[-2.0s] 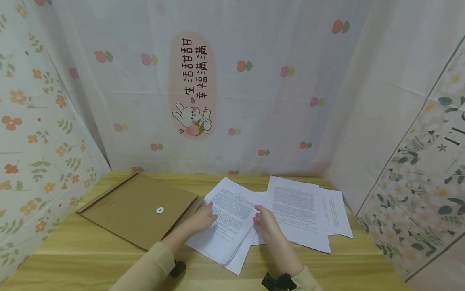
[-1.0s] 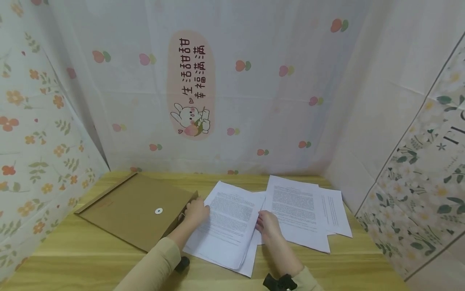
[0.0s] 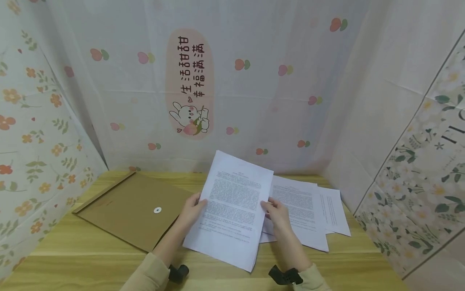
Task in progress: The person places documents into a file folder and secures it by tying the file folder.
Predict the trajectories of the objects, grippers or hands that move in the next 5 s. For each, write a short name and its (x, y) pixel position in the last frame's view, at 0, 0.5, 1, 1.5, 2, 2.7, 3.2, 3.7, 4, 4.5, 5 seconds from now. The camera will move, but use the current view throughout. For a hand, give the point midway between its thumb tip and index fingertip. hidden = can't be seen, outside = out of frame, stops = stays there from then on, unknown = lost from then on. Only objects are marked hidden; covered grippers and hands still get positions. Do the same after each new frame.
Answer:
thick stack of printed pages: (232, 209) (235, 200) (237, 197) (234, 206) (213, 186) (208, 183) (216, 185) (225, 199) (225, 210) (223, 224) (223, 228)
left hand: (208, 197) (206, 194) (206, 191) (217, 198) (195, 184) (190, 187) (174, 186) (170, 194) (169, 205) (170, 232) (162, 232)
right hand: (266, 201) (270, 192) (275, 187) (270, 188) (256, 205) (243, 213) (253, 209) (261, 212) (258, 219) (258, 227) (258, 232)

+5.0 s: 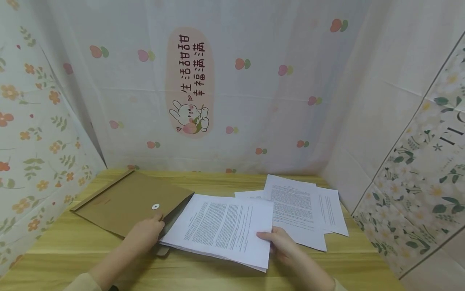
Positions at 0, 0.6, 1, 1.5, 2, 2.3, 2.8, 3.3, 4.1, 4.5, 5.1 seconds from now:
thick stack of printed pages: (222, 227) (218, 224) (215, 216) (201, 215) (194, 224) (191, 222) (184, 220) (180, 217) (175, 213) (172, 213) hidden
right hand: (257, 231) (256, 227) (253, 216) (238, 219) (224, 235) (220, 236) (205, 228) (193, 222) (183, 215) (180, 215) (186, 214)

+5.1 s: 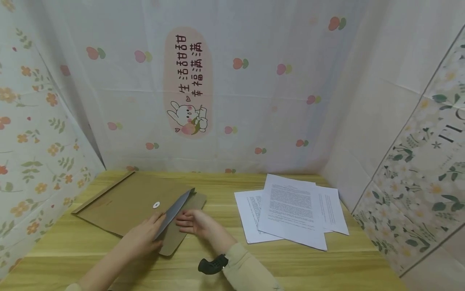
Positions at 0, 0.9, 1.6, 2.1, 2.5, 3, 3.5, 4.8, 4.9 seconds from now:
white printed document: (292, 208) (292, 208) (292, 208) (292, 208) (292, 208) (292, 208) (291, 209) (285, 202) (284, 200)
left hand: (165, 230) (181, 217) (210, 202) (228, 199) (243, 200) (254, 204) (261, 206) stops
right hand: (185, 215) (228, 199) (279, 194) (310, 194) (323, 198) (327, 203) (324, 206) (315, 208) (315, 206)

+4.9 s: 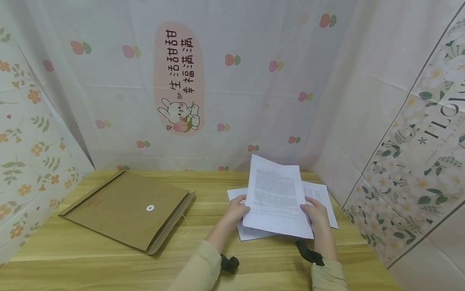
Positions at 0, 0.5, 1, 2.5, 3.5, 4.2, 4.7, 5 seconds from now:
white printed document: (277, 196) (274, 186) (260, 190) (220, 182) (220, 192) (219, 209) (222, 216) (222, 219)
left hand: (252, 203) (249, 195) (239, 189) (200, 185) (167, 184) (166, 208) (165, 226) (159, 229)
right hand: (307, 202) (306, 190) (293, 187) (257, 208) (262, 209) (260, 216) (262, 222) (264, 225)

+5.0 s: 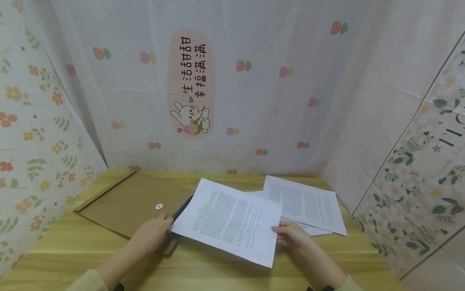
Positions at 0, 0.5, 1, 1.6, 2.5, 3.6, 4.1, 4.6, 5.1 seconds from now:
white printed document: (230, 221) (231, 221) (233, 217) (227, 223) (213, 213) (192, 221) (187, 218) (180, 213) (176, 210)
right hand: (272, 229) (275, 229) (279, 226) (271, 222) (256, 215) (217, 222) (204, 217) (194, 210) (183, 211)

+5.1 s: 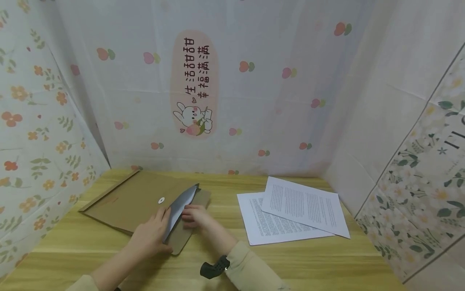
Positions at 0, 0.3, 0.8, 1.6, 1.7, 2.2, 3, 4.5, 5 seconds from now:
left hand: (172, 231) (172, 231) (176, 231) (182, 229) (186, 224) (213, 203) (239, 191) (263, 194) (259, 199)
right hand: (185, 211) (183, 211) (189, 213) (222, 203) (229, 202) (270, 197) (328, 197) (347, 210) unknown

